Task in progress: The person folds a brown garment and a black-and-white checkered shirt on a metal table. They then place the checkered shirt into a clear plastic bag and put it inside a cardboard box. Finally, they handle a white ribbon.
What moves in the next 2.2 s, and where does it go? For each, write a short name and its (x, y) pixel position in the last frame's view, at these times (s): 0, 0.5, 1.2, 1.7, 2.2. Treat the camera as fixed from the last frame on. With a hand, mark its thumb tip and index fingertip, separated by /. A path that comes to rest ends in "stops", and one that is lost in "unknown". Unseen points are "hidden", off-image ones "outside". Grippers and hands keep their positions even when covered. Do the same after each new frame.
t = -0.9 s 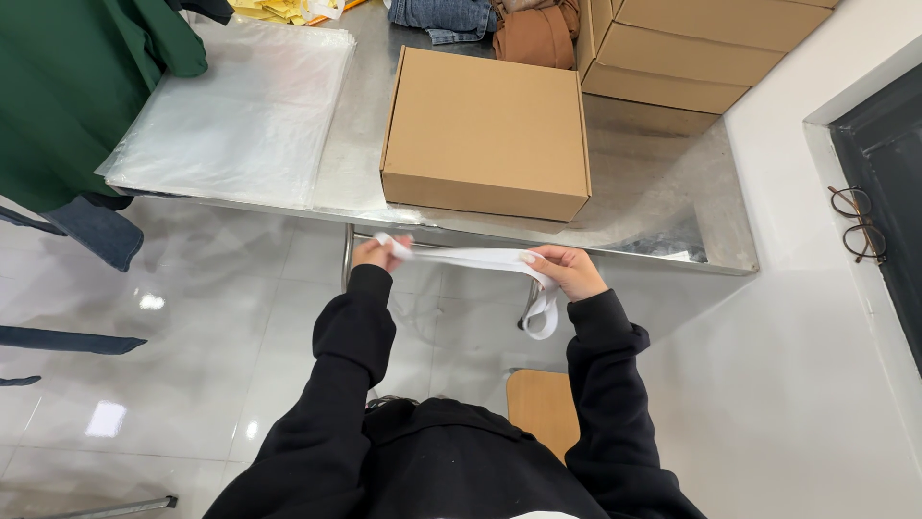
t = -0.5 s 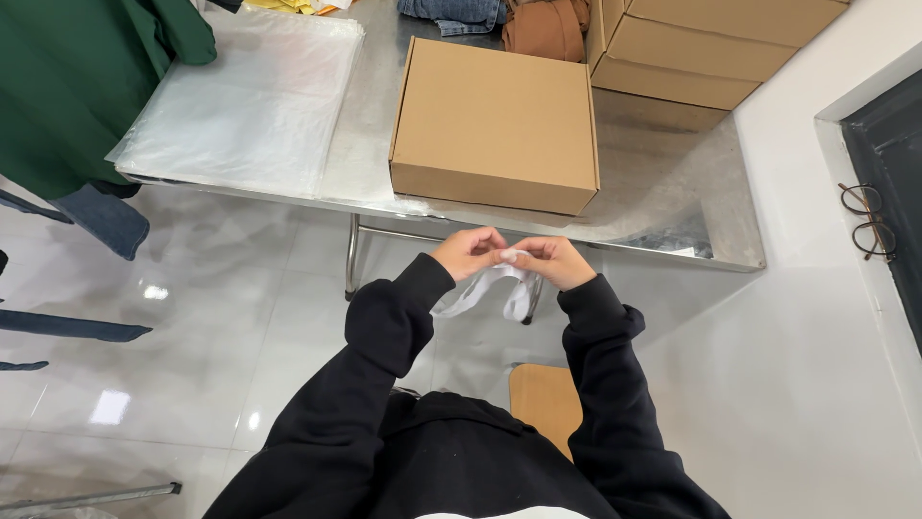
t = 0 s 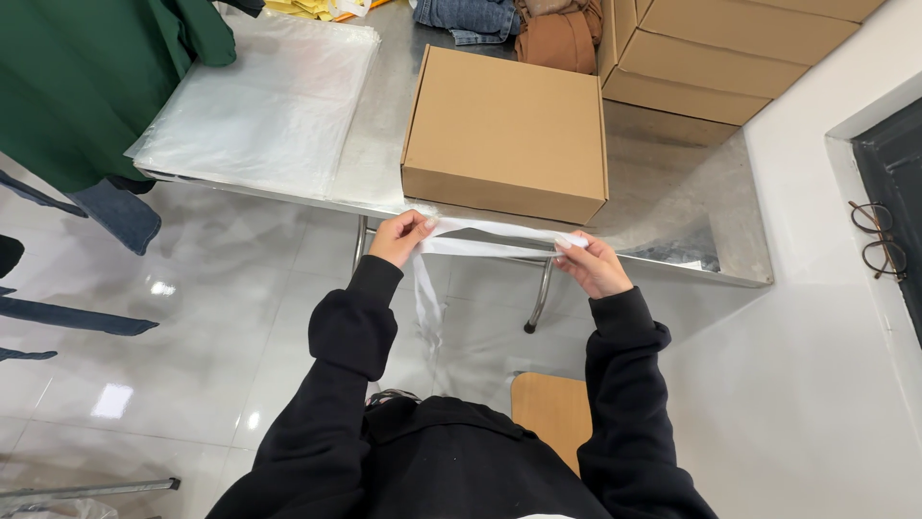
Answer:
white ribbon: (497, 231) (498, 234) (517, 257) (503, 259) (500, 244)
left hand: (434, 222)/(432, 231) (448, 231)/(451, 228) (494, 247)/(489, 257) (471, 228)/(467, 235) (476, 230)/(471, 235)
right hand: (561, 244)/(562, 247) (547, 225)/(532, 231) (542, 273)/(540, 276) (562, 254)/(552, 248) (532, 255)/(535, 267)

